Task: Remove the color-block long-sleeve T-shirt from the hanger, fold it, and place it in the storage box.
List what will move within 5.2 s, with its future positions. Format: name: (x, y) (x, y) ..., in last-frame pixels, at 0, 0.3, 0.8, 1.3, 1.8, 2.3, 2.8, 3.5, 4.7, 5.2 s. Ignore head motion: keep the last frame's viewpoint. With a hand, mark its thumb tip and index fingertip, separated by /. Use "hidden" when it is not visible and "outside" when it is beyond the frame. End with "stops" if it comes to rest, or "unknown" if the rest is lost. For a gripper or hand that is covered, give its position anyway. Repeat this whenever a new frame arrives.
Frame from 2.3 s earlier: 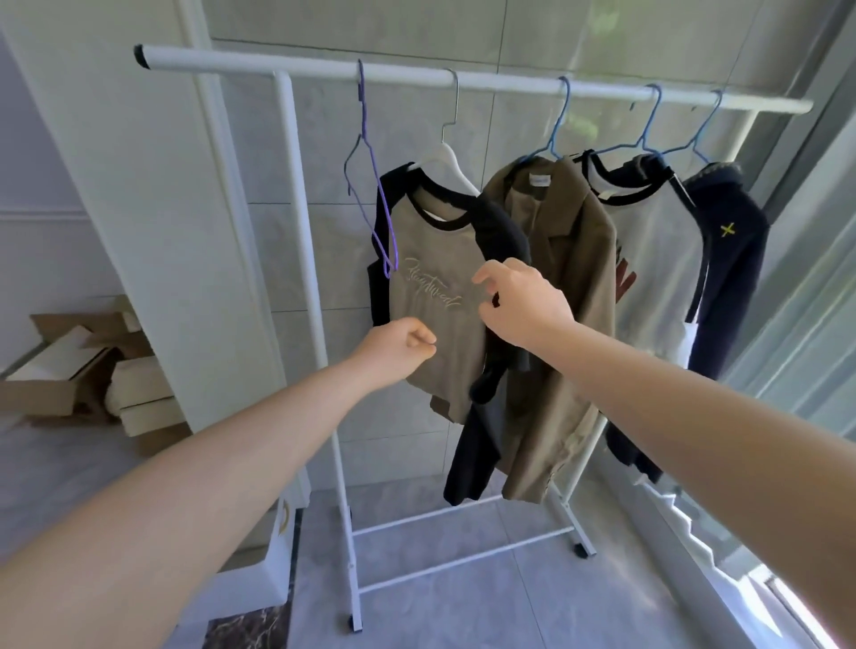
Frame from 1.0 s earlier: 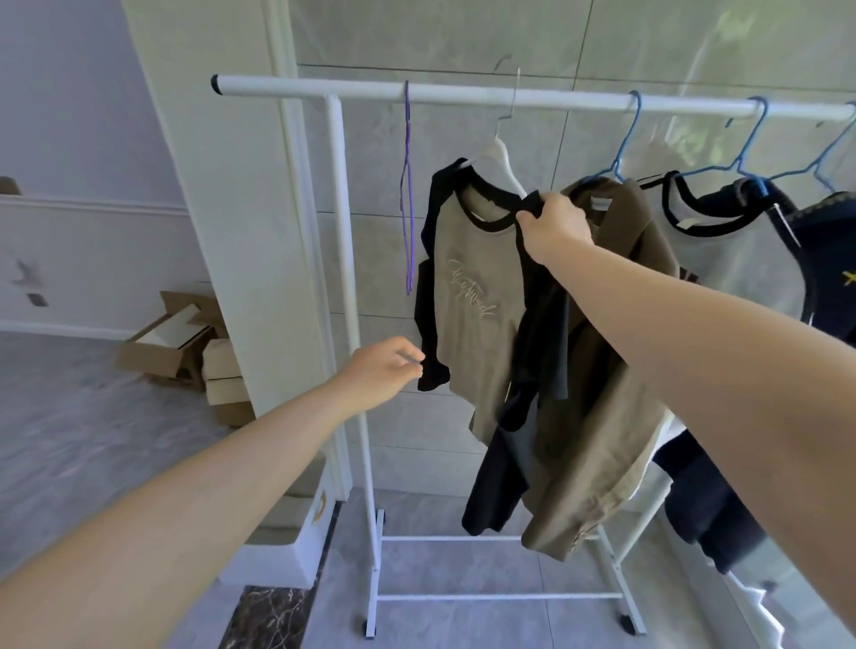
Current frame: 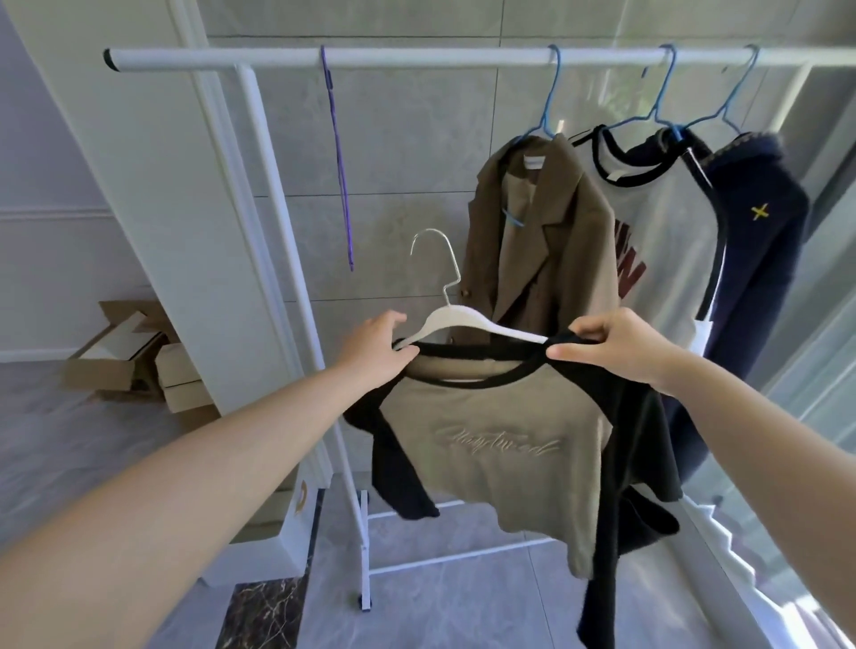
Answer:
beige and black long-sleeve T-shirt: (498, 448) (457, 464) (411, 456) (405, 441) (406, 429) (314, 456) (314, 470) (282, 452) (353, 406) (323, 409)
white plastic hanger: (457, 321) (444, 308) (440, 310) (410, 291) (390, 253) (396, 281) (413, 305) (459, 299) (454, 183) (446, 203)
left hand: (413, 345)/(406, 323) (392, 330)/(364, 349) (380, 331)/(350, 344) (349, 310)/(317, 325) (328, 285)/(293, 305) (336, 303)/(313, 317) (306, 312)/(309, 330) (247, 310)/(242, 326) (314, 285)/(321, 290) (282, 279)/(290, 280)
right hand: (549, 352)/(568, 361) (536, 347)/(562, 362) (514, 353)/(506, 351) (540, 358)/(528, 353) (533, 360)/(516, 346) (518, 310)/(534, 276) (439, 298)/(444, 333) (490, 305)/(490, 319) (462, 154)/(451, 152) (431, 139)/(448, 78)

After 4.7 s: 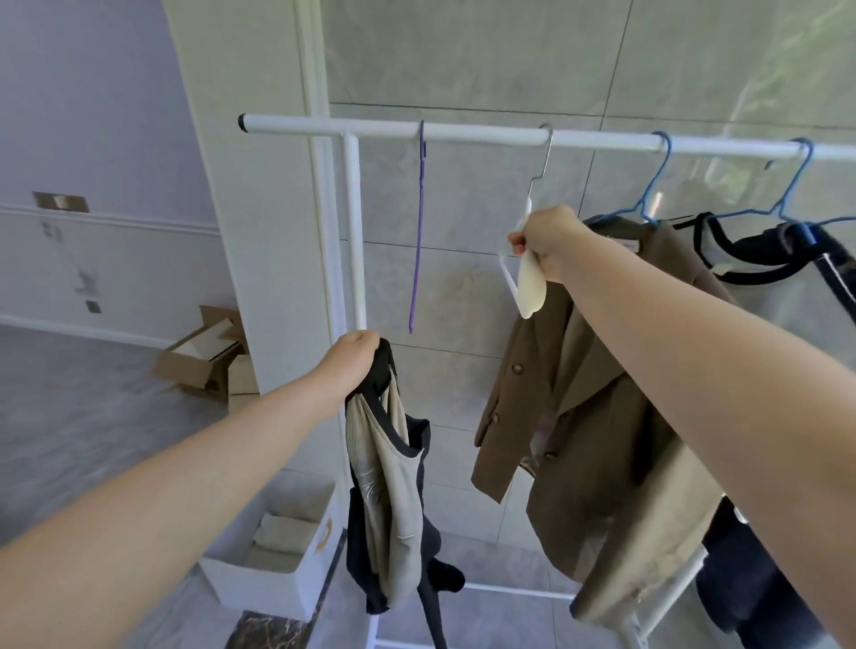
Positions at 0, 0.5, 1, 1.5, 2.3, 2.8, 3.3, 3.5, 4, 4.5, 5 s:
beige and black long-sleeve T-shirt: (384, 475) (353, 474) (206, 558) outside outside outside outside outside outside outside outside
white plastic hanger: (528, 268) (515, 295) (515, 295) hidden hidden hidden hidden hidden hidden hidden hidden
left hand: (370, 342)/(376, 349) (339, 334)/(347, 337) (142, 361)/(153, 381) outside unknown
right hand: (543, 232)/(532, 229) (512, 218)/(539, 160) (255, 432)/(243, 400) outside/(0, 557) outside outside outside outside outside outside outside

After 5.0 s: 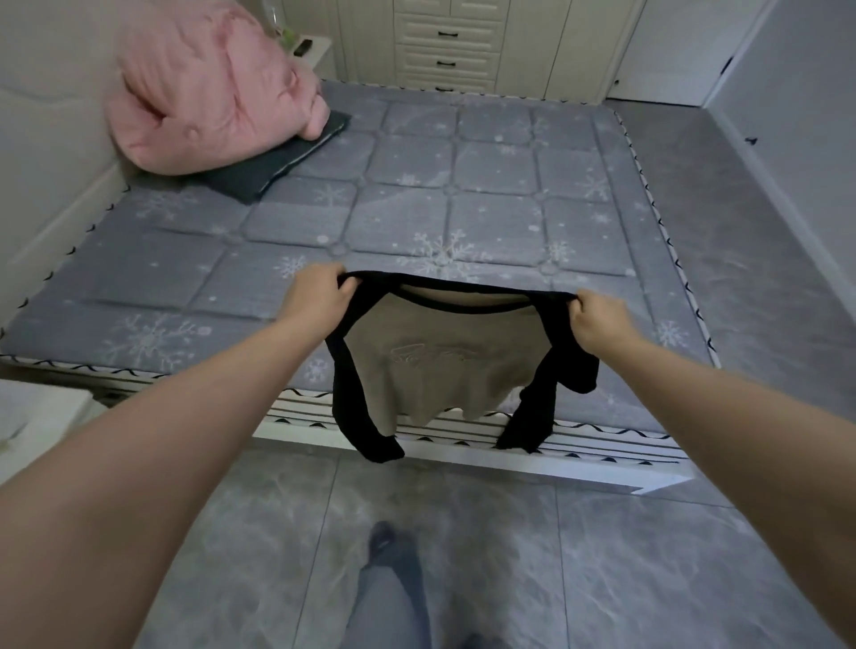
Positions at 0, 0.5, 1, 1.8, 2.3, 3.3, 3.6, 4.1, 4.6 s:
beige and black long-sleeve T-shirt: (441, 359) (428, 297) (448, 251) (447, 284) (446, 301) (445, 284) stops
left hand: (348, 276)/(338, 294) (357, 218)/(349, 232) (388, 177)/(381, 189) (401, 215)/(399, 219) (408, 223)/(402, 224) (432, 284)/(428, 269) (422, 336)/(424, 316) (400, 314)/(394, 309) (370, 312)/(351, 309)
right hand: (576, 299)/(577, 317) (544, 250)/(546, 269) (538, 203)/(539, 216) (503, 233)/(504, 242) (495, 226)/(501, 234) (453, 287)/(461, 273) (448, 339)/(455, 323) (434, 334)/(444, 315) (369, 334)/(380, 332)

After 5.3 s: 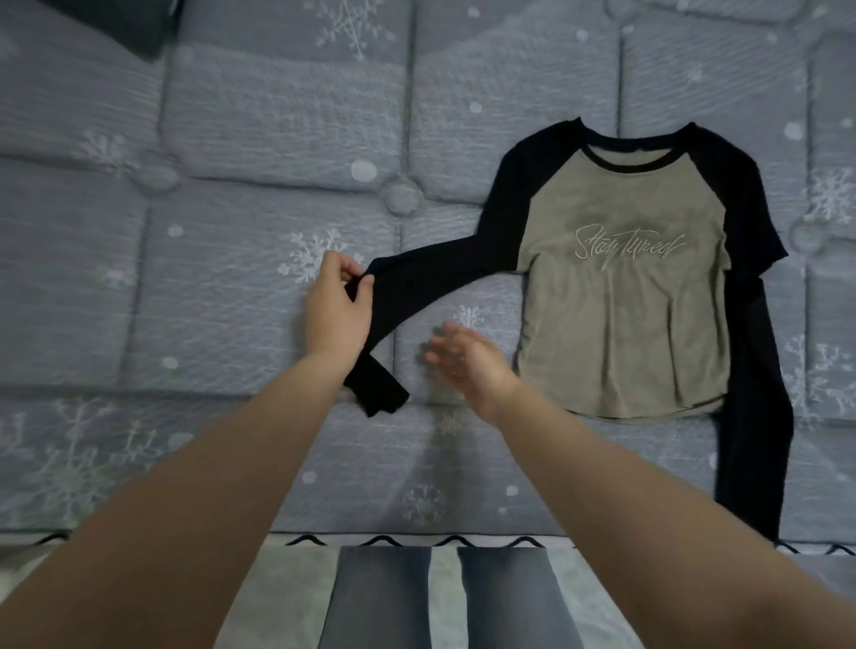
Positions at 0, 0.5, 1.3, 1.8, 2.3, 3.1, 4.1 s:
left hand: (365, 275)/(357, 274) (395, 255)/(387, 287) (499, 175)/(493, 182) (496, 164)/(487, 164) (451, 180)/(450, 184) (358, 324)/(355, 328) (272, 371)/(289, 362)
right hand: (445, 342)/(437, 330) (505, 238)/(487, 248) (499, 207)/(472, 213) (463, 222)/(439, 227) (430, 259)/(418, 264) (374, 270)/(375, 278) (345, 338)/(355, 337)

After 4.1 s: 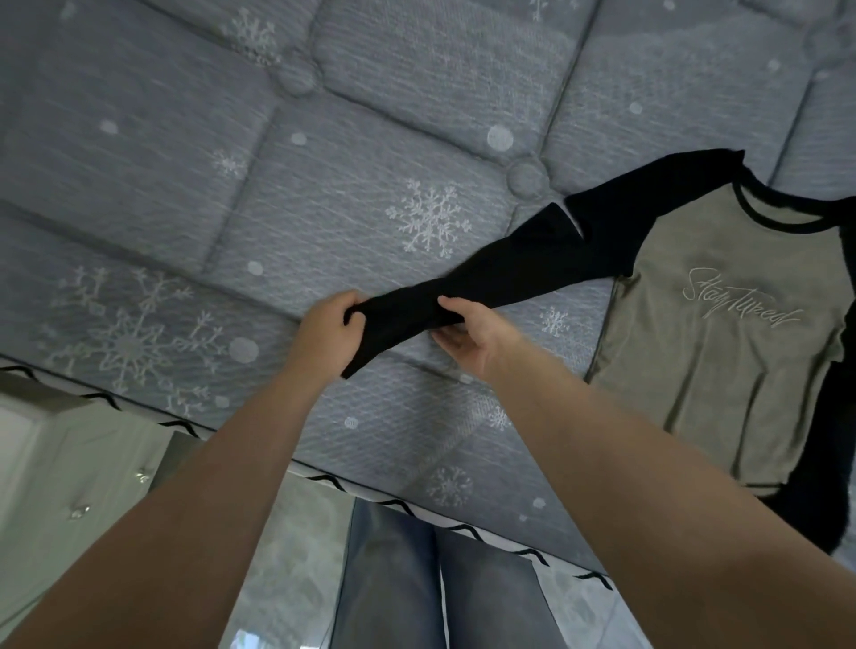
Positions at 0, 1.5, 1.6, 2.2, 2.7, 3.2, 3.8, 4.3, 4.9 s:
beige and black long-sleeve T-shirt: (726, 335) (790, 349) (810, 356) (806, 348) (771, 345) (750, 330) (748, 322) (747, 320) (737, 323)
left hand: (356, 310)/(372, 306) (481, 273)/(504, 299) (499, 253)/(525, 285) (623, 311)/(599, 285) (685, 343)/(673, 318) (640, 233)/(595, 227) (667, 211)/(691, 191) (678, 186)/(667, 182) (661, 185)/(646, 165)
right hand: (435, 302)/(440, 303) (499, 314)/(499, 279) (557, 305)/(542, 283) outside outside/(852, 428) (724, 329)/(726, 294) (681, 251)/(670, 241) (673, 204)/(653, 235) (659, 248)/(671, 239)

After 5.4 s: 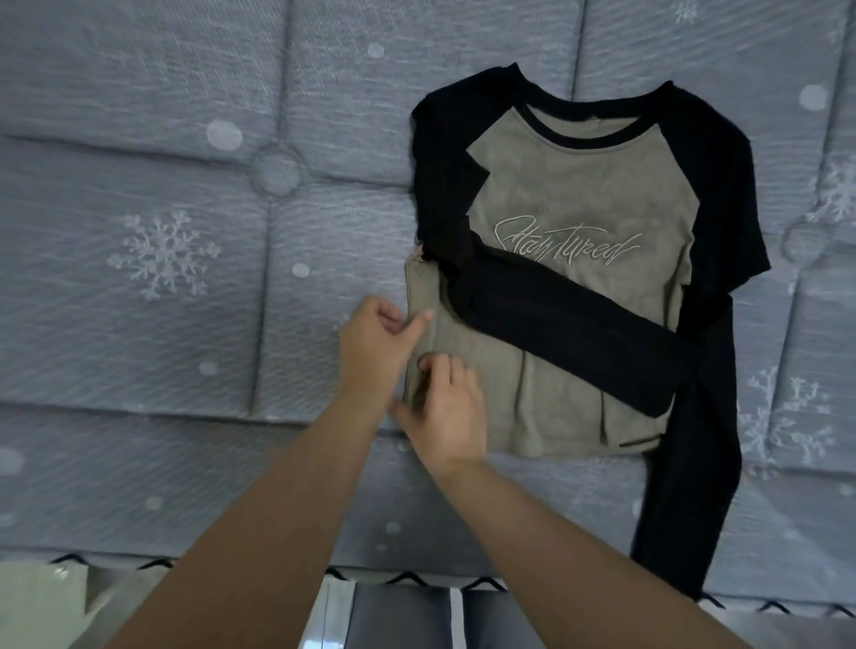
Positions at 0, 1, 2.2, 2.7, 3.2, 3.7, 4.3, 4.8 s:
beige and black long-sleeve T-shirt: (555, 281) (550, 286) (552, 298) (565, 306) (560, 300) (584, 304) (639, 317) (580, 289)
left hand: (427, 310)/(403, 325) (392, 374)/(382, 380) (582, 446)/(617, 412) (616, 472)/(639, 435) (628, 498)/(666, 455) (713, 461)/(706, 425) outside/(802, 368) (767, 292)/(724, 300)
right hand: (392, 398)/(420, 373) (480, 437)/(472, 410) (671, 397)/(680, 402) (703, 438)/(733, 433) (704, 433)/(760, 425) (799, 433)/(778, 433) outside (753, 233)/(758, 225)

